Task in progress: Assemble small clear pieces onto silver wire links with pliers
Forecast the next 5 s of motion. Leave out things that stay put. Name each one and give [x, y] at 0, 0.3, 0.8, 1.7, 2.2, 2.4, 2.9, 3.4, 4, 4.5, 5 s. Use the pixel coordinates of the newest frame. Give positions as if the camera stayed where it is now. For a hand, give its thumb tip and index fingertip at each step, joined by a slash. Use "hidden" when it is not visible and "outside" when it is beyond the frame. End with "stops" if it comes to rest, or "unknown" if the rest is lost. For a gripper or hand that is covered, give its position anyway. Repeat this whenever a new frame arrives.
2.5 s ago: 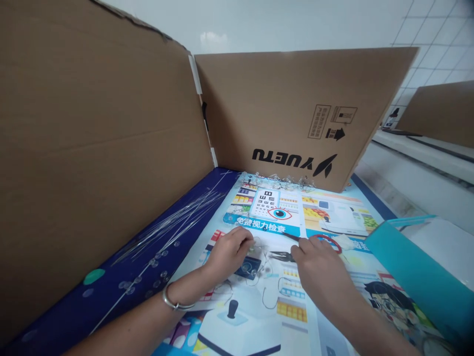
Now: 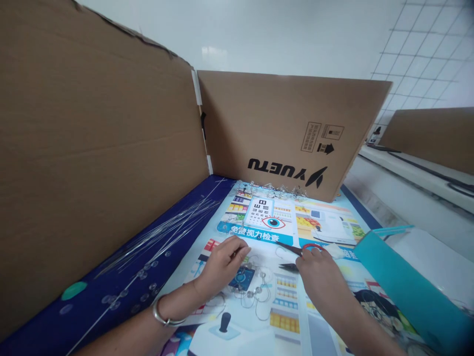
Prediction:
needle-nose pliers with yellow handles: [295, 268] [297, 262] [297, 261] [292, 264] [289, 273] [292, 266] [276, 281] [283, 268] [286, 265] [290, 256] [282, 276]
silver wire link chain with clear beads: [256, 290] [256, 289] [256, 288] [260, 288] [259, 293] [260, 292] [259, 302] [260, 295] [261, 291] [262, 288] [262, 293]
left hand: [247, 247]/[247, 256] [247, 247]/[247, 256] [248, 249]/[248, 257] [258, 274]/[259, 276] [256, 271]/[269, 270] [258, 264]/[265, 268] [264, 272]/[267, 277] [264, 265]/[263, 274] [268, 269]/[263, 278] [258, 275]/[261, 286] [257, 280]/[265, 290]
right hand: [311, 268]/[303, 270] [311, 263]/[304, 264] [311, 263]/[303, 262] [310, 264]/[300, 268] [303, 271]/[297, 279] [291, 267]/[291, 274] [263, 284]/[264, 289] [270, 273]/[272, 280] [272, 271]/[274, 274] [282, 260]/[282, 270] [278, 284]/[285, 288]

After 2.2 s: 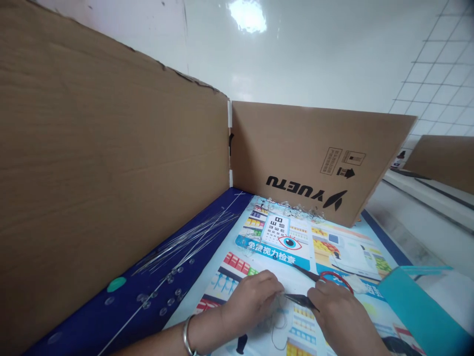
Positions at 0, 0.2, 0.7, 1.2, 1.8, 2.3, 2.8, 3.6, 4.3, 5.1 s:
needle-nose pliers with yellow handles: [307, 302] [310, 294] [295, 309] [302, 296] [305, 293] [310, 284] [300, 304] [296, 311] [296, 307] [296, 303]
silver wire link chain with clear beads: [278, 318] [279, 318] [278, 329] [279, 321] [280, 317] [281, 314] [281, 319] [277, 315] [278, 316] [273, 319]
left hand: [274, 294]/[288, 295] [277, 287]/[284, 292] [283, 297]/[285, 302] [283, 289]/[282, 299] [288, 295]/[282, 303] [277, 299]/[280, 312] [277, 305]/[284, 317] [265, 294]/[279, 288] [262, 289]/[276, 284] [264, 281]/[274, 277]
right hand: [322, 302]/[315, 310] [309, 296]/[309, 304] [283, 310]/[283, 315] [290, 299]/[291, 307] [291, 297]/[292, 300] [302, 286]/[300, 297] [296, 312]/[303, 318] [291, 320]/[293, 336] [294, 311]/[293, 329] [294, 310]/[291, 325]

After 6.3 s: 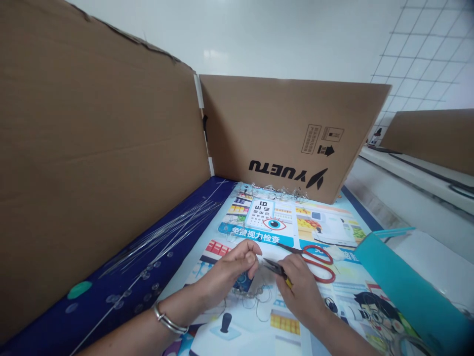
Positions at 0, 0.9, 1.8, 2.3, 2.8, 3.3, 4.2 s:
needle-nose pliers with yellow handles: [281, 271] [279, 280] [276, 282] [277, 283] [276, 284] [283, 275] [281, 285]
left hand: [255, 253]/[260, 257] [260, 261]/[263, 265] [258, 257]/[257, 275] [257, 259]/[256, 277] [255, 261]/[257, 273] [250, 252]/[254, 262] [269, 295]/[267, 291]
right hand: [281, 275]/[276, 270] [279, 282]/[272, 277] [273, 285]/[268, 283] [270, 285]/[268, 288] [266, 287]/[267, 291] [274, 274]/[274, 282] [271, 288]/[273, 292]

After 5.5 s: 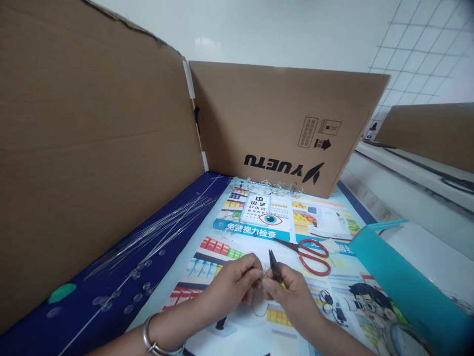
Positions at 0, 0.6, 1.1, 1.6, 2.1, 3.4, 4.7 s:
needle-nose pliers with yellow handles: [277, 273] [277, 272] [278, 272] [277, 274] [276, 277] [285, 261] [274, 277]
left hand: [261, 269]/[258, 281] [256, 274]/[258, 282] [258, 271]/[258, 283] [261, 276]/[259, 285] [265, 283]/[255, 289] [256, 256]/[253, 266] [255, 265]/[250, 275]
right hand: [266, 279]/[269, 286] [268, 276]/[268, 285] [268, 277]/[269, 287] [267, 281]/[267, 288] [266, 281]/[271, 289] [276, 264]/[275, 270] [265, 280]/[273, 290]

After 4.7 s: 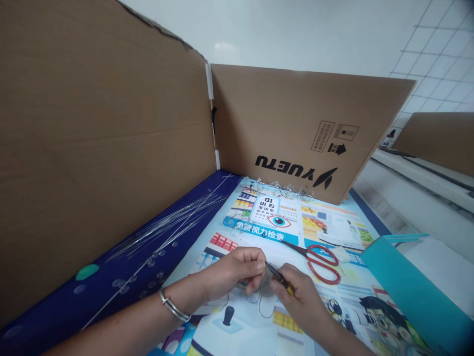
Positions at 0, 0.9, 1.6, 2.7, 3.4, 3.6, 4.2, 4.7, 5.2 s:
needle-nose pliers with yellow handles: [282, 280] [286, 272] [283, 271] [282, 266] [281, 266] stops
left hand: [266, 266]/[259, 275] [256, 243]/[254, 248] [255, 257]/[253, 260] [256, 254]/[255, 260] [256, 261]/[259, 260] [257, 262]/[259, 260] [254, 260]/[259, 260] [256, 259]/[259, 260] [252, 260]/[259, 260]
right hand: [273, 282]/[281, 293] [282, 272]/[281, 272] [283, 273]/[280, 271] [285, 268]/[281, 263] [283, 268]/[279, 265] [282, 266]/[279, 267] [284, 263]/[281, 267] [287, 267]/[279, 268] [283, 266]/[277, 267]

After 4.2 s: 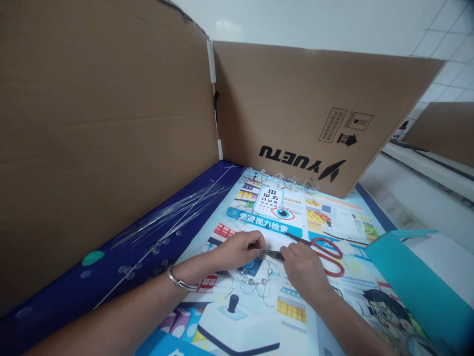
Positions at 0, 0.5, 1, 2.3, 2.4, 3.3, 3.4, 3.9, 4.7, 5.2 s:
right hand: [288, 254]/[285, 259] [291, 258]/[283, 259] [287, 258]/[281, 258] [287, 259]/[281, 256] [287, 259]/[280, 254] [293, 263]/[286, 266] [293, 263]/[288, 268] [289, 263]/[284, 263] [288, 262]/[282, 261] [288, 262]/[283, 259]

